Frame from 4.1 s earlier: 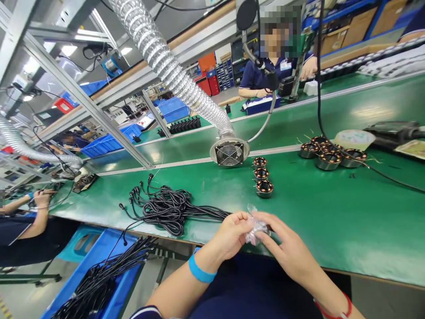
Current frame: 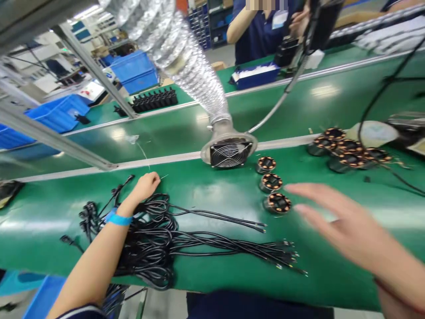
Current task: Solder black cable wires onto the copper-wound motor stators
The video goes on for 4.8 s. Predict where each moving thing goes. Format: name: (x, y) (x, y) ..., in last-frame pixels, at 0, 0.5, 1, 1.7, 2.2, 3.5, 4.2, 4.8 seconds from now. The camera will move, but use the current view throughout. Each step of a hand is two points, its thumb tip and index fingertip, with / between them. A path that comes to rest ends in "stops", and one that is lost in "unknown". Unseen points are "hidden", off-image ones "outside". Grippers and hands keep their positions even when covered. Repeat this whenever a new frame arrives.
soldering iron: hidden outside outside (292, 213) (291, 211) (280, 211) (304, 238) (300, 236)
copper-wound motor stator: (278, 204) (278, 204) (278, 204) (278, 204) (278, 204) (260, 202) (256, 199) (256, 199)
thin silver solder wire: (145, 159) (139, 166) (162, 166) (169, 162) (170, 164) (165, 167) (166, 173) (167, 173)
left hand: (160, 179)/(158, 182) (207, 219)/(205, 225) (242, 227)/(243, 220) (246, 211)/(242, 213) (249, 212)/(244, 217) (241, 206)/(240, 208) stops
right hand: (291, 205)/(280, 192) outside (386, 196)/(387, 175) (266, 205)/(268, 186) (263, 205)/(268, 187) (266, 206)/(264, 188) (281, 230)/(279, 217) (278, 230)/(274, 214)

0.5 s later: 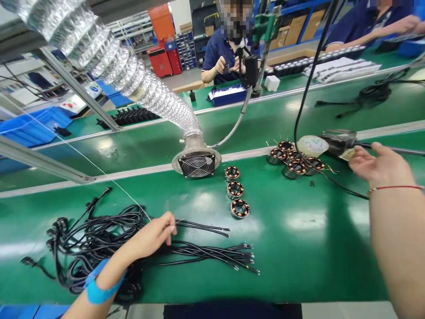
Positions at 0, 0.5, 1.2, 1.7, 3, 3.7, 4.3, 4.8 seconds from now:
soldering iron: (362, 144) (327, 208) (236, 216) (235, 214) (236, 215) (248, 237) (245, 236) (245, 236)
copper-wound motor stator: (240, 209) (240, 209) (240, 209) (240, 209) (222, 208) (218, 205) stops
thin silver solder wire: (110, 179) (134, 178) (139, 174) (139, 176) (136, 179) (137, 185) stops
single black cable: (183, 223) (159, 220) (153, 215) (154, 214) (155, 217) (158, 216) stops
left hand: (173, 227)/(172, 233) (207, 233)/(210, 226) (204, 217)/(204, 219) (206, 217)/(205, 223) (205, 212)/(203, 215) stops
right hand: (348, 134)/(340, 137) (304, 197)/(304, 181) (220, 210)/(219, 193) (216, 210)/(220, 194) (226, 211)/(224, 195) (234, 232)/(229, 220) (231, 232)/(225, 218) (231, 232)/(225, 218)

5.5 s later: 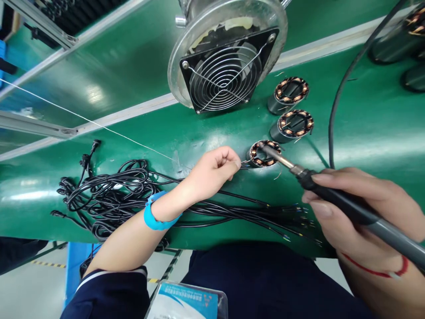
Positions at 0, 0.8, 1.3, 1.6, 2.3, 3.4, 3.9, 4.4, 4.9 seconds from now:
soldering iron: (352, 206) (300, 177) (286, 174) (287, 172) (289, 166) (294, 174) (279, 166) (326, 220) (319, 218)
copper-wound motor stator: (264, 155) (263, 154) (260, 155) (261, 156) (262, 156) (261, 154) (256, 153) stops
thin silver solder wire: (120, 135) (115, 131) (110, 132) (115, 119) (117, 115) (118, 121) (118, 120) (126, 123) (131, 127)
left hand: (237, 165)/(237, 169) (239, 163)/(238, 169) (235, 165)/(235, 166) (236, 159)/(234, 164) (233, 167)/(236, 174) (233, 168)/(235, 174) (229, 161)/(230, 164) stops
right hand: (303, 196)/(309, 171) (265, 170)/(263, 140) (256, 169)/(253, 140) (255, 167)/(255, 136) (256, 169)/(262, 131) (266, 168)/(253, 147) (255, 158)/(245, 132) (283, 196)/(284, 189) (276, 196)/(277, 189)

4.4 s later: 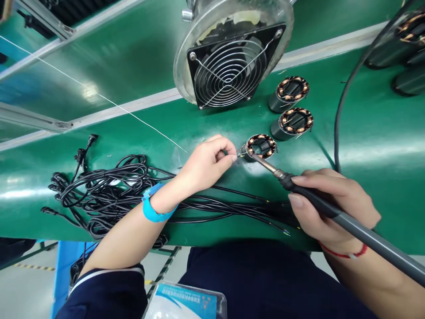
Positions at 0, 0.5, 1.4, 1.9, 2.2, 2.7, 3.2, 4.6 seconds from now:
soldering iron: (329, 210) (322, 208) (319, 197) (292, 171) (273, 172) (286, 172) (282, 173) (326, 230)
thin silver solder wire: (129, 113) (134, 118) (136, 120) (129, 114) (121, 122) (135, 98) (130, 118) (143, 127)
left hand: (231, 157)/(232, 161) (232, 157)/(233, 160) (234, 156)/(233, 158) (235, 156)/(235, 159) (241, 158)/(239, 163) (249, 165)/(251, 163) (232, 158)/(237, 162) (237, 166)/(241, 170)
right hand: (286, 189)/(288, 182) (279, 190)/(281, 182) (278, 185)/(285, 155) (261, 159)/(259, 130) (254, 162)/(246, 138) (256, 162)/(254, 132) (267, 164)/(252, 141) (286, 207)/(288, 203)

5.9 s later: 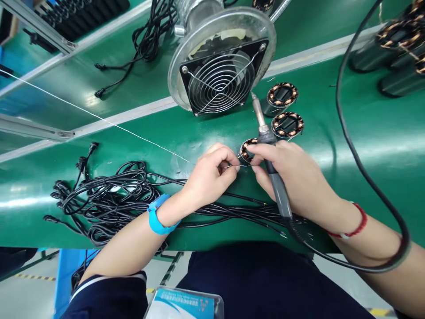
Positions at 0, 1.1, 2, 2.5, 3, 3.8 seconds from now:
soldering iron: (274, 170) (267, 179) (305, 172) (282, 181) (336, 163) (346, 166)
copper-wound motor stator: (250, 152) (250, 169) (180, 130) (149, 106) stops
copper-wound motor stator: (287, 126) (287, 126) (287, 126) (287, 126) (283, 127) (263, 160)
thin silver solder wire: (133, 134) (116, 138) (64, 120) (125, 140) (150, 150) (91, 133)
single black cable: hidden hidden (168, 195) (168, 195) (174, 187) (166, 188)
left hand: (233, 168)/(237, 169) (241, 171)/(232, 176) (159, 116)/(166, 123) (211, 126)/(225, 134) (231, 169)/(231, 177) (244, 183)/(240, 182)
right hand: (257, 165)/(241, 154) (244, 174)/(239, 157) (270, 161)/(270, 136) (248, 178)/(248, 155) (293, 145)/(304, 112) (290, 160)/(291, 127)

